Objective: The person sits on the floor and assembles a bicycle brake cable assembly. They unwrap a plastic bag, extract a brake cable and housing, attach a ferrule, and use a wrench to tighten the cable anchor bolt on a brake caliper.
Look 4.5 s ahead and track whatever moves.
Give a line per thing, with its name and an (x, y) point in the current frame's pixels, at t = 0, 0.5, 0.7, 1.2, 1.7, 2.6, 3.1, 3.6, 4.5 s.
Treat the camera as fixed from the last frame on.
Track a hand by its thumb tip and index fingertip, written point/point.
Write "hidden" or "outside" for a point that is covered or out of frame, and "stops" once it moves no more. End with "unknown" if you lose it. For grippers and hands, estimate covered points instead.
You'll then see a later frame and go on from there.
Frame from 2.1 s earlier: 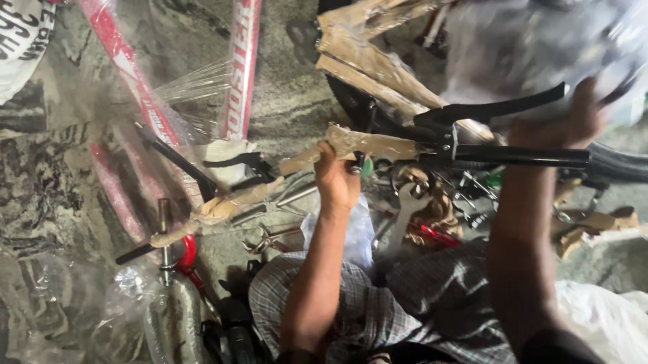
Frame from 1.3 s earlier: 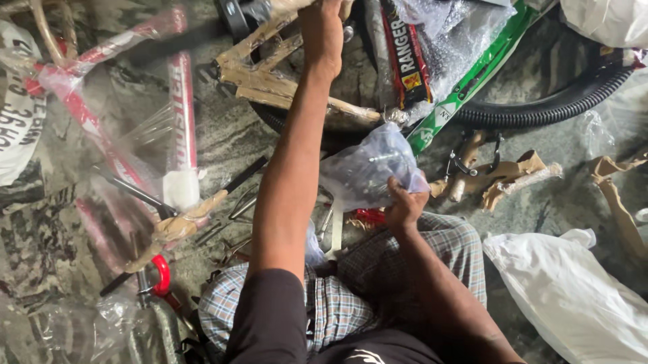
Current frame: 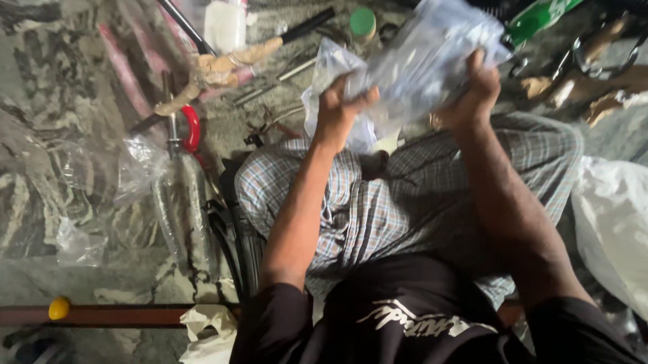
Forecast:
large translucent plastic bag: (427, 61) (385, 71) (372, 100) (363, 111) (370, 114) (364, 131) (359, 105) (366, 123) (384, 108)
red-handled screwdriver: hidden hidden hidden (466, 114) (440, 112) (459, 113) stops
left hand: (374, 91)/(365, 77) (349, 75)/(339, 95) (374, 93)/(361, 90) (358, 83)/(351, 86) (363, 82)/(357, 82) (356, 81)/(352, 87) (334, 84)/(328, 88) (353, 82)/(336, 96) (362, 112)/(360, 83)
right hand: (477, 55)/(458, 42) (420, 110)/(417, 106) (420, 109)/(415, 99) (434, 109)/(445, 104) (400, 107)/(412, 109) (366, 117)/(365, 93) (337, 146)/(348, 144) (399, 135)/(409, 132) (399, 109)/(392, 102)

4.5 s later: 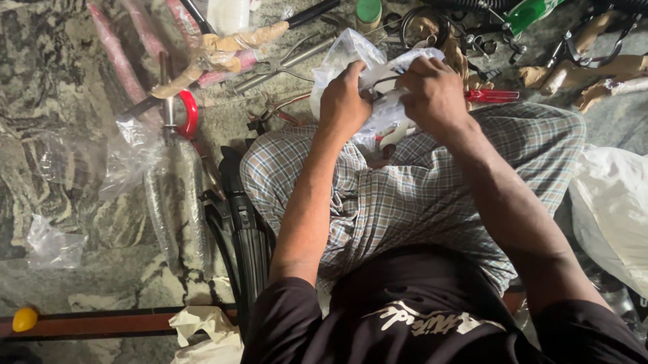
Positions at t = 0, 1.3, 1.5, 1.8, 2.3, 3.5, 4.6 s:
large translucent plastic bag: (390, 91) (385, 82) (389, 84) (396, 88) (390, 96) (367, 86) (397, 99)
coiled black brake cable: (387, 83) (383, 91) (393, 86) (398, 103) (415, 80) (455, 83) (466, 66)
left hand: (366, 94)/(366, 63) (361, 91)/(366, 73) (367, 93)/(372, 75) (378, 86)/(381, 73) (364, 76)/(364, 68) (344, 71)/(345, 64) (445, 129)/(445, 128)
right hand: (407, 93)/(399, 85) (404, 100)/(399, 83) (396, 103)/(406, 62) (407, 110)/(404, 79) (432, 90)/(447, 80) (483, 81)/(498, 77) (384, 105)/(381, 92)

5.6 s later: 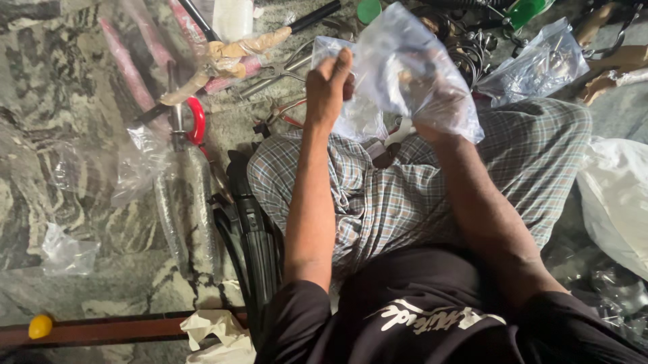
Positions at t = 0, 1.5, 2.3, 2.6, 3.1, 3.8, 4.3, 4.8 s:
large translucent plastic bag: (417, 73) (383, 86) (402, 51) (367, 66) (364, 66) (376, 67) (366, 67) (368, 76)
black brake caliper: (410, 79) (393, 96) (440, 64) (425, 84) (401, 99) (414, 77) (430, 76) (422, 110)
left hand: (342, 59)/(352, 74) (320, 48)/(323, 62) (361, 64)/(352, 79) (346, 62)/(320, 35) (360, 70)/(354, 63) (376, 66)/(362, 50) (352, 73)/(337, 40) (348, 65)/(339, 54)
right hand: (416, 82)/(406, 59) (424, 95)/(414, 91) (452, 81)/(463, 82) (429, 98)/(438, 94) (417, 106)/(414, 104) (438, 89)/(444, 88) (455, 93)/(459, 95) (443, 111)/(448, 111)

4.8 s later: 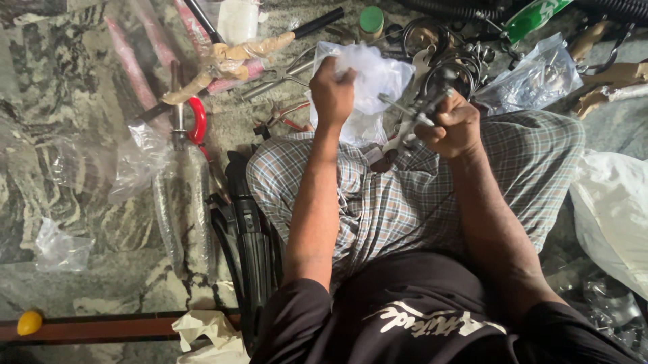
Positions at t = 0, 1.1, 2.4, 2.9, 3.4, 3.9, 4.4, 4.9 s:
large translucent plastic bag: (373, 77) (617, 125) hidden hidden hidden hidden hidden hidden
empty clear plastic bag: (359, 119) (359, 119) (356, 90) (601, 77) hidden hidden hidden hidden
coiled black brake cable: (452, 79) (452, 79) (452, 79) (452, 79) (452, 79) (452, 79) (452, 79) (457, 63)
black brake caliper: (425, 111) hidden (335, 85) (349, 70) (308, 88) (380, 81) (404, 88) (364, 73)
left hand: (354, 65)/(345, 54) (392, 106)/(393, 86) (298, 69)/(303, 63) (303, 61)/(316, 61) (270, 83)/(280, 85) (358, 68)/(362, 77) (396, 112)/(398, 72) (370, 74)/(365, 75)
right hand: (447, 112)/(450, 112) (599, 149)/(598, 140) (372, 121)/(369, 113) (607, 155)/(616, 154) (474, 100)/(475, 93) (373, 125)/(378, 104) (410, 109)/(398, 85) (474, 69)/(489, 50)

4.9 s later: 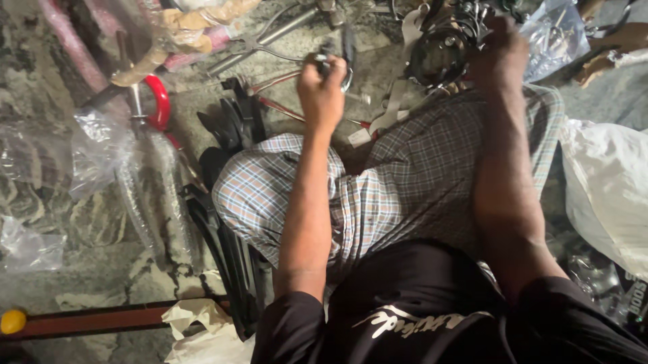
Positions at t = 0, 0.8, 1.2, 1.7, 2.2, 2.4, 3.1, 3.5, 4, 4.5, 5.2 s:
coiled black brake cable: (443, 56) (296, 90) stops
black brake caliper: (334, 59) (265, 79) (295, 78) (294, 69) (296, 73) (287, 75) (292, 75) (306, 73) (300, 75) (330, 55) (322, 54)
black brake caliper: hidden hidden (405, 76) (345, 80) (345, 80) hidden hidden hidden hidden hidden hidden
crumpled brown paper: hidden (439, 23) (439, 23) (439, 23) (397, 49) (364, 55) (327, 53) stops
small silver wrench: hidden hidden hidden hidden hidden hidden hidden (389, 113) (389, 113) (389, 113) (397, 98)
large flat steel spanner: (405, 56) (405, 56) (405, 56) (405, 56) (405, 56) (405, 56) (372, 58) (373, 63) stops
left hand: (341, 60)/(336, 61) (254, 65)/(261, 66) (283, 61)/(288, 67) (284, 57)/(291, 57) (283, 59)/(290, 58) (272, 62)/(278, 59) (274, 57)/(282, 57) (279, 54)/(290, 49) (282, 58)/(287, 56) (341, 64)/(338, 43) (346, 63)/(338, 46)
right hand: (466, 44)/(485, 20) (412, 57)/(408, 48) (412, 46)/(419, 29) (394, 53)/(386, 36) (403, 49)/(399, 39) (344, 96)/(341, 90) (387, 91)/(391, 59) (416, 95)/(412, 89) (406, 90)/(399, 89) (402, 107)/(405, 95) (407, 105)/(406, 101)

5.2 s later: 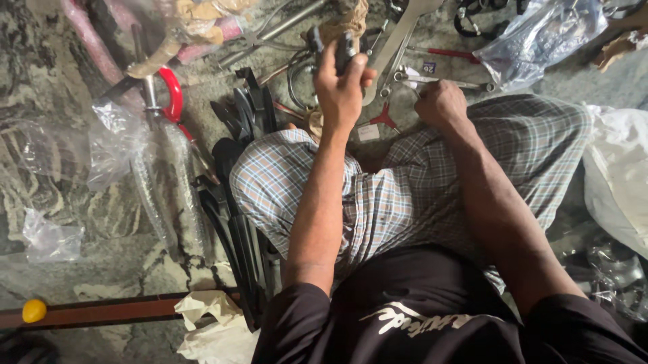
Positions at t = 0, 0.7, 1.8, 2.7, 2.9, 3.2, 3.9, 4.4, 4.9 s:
black brake caliper: (336, 49) (343, 56) (382, 62) (387, 73) (386, 74) (386, 73) (386, 77) (379, 77) (380, 75)
small silver wrench: (413, 85) hidden (485, 51) (428, 32) (402, 28) (406, 38) (420, 46) (416, 62) (423, 80)
left hand: (360, 57)/(353, 40) (364, 60)/(363, 57) (406, 87)/(397, 57) (393, 83)/(387, 57) (390, 85)/(387, 59) (387, 85)/(382, 61) (381, 79)/(383, 71) (374, 84)/(377, 81) (374, 61)/(377, 78)
right hand: (422, 101)/(421, 96) (397, 104)/(392, 95) (394, 97)/(393, 112) (396, 76)/(408, 83) (398, 68)/(407, 76) (398, 70)/(407, 72) (395, 73)/(402, 69) (391, 79)/(397, 73) (401, 90)/(397, 88)

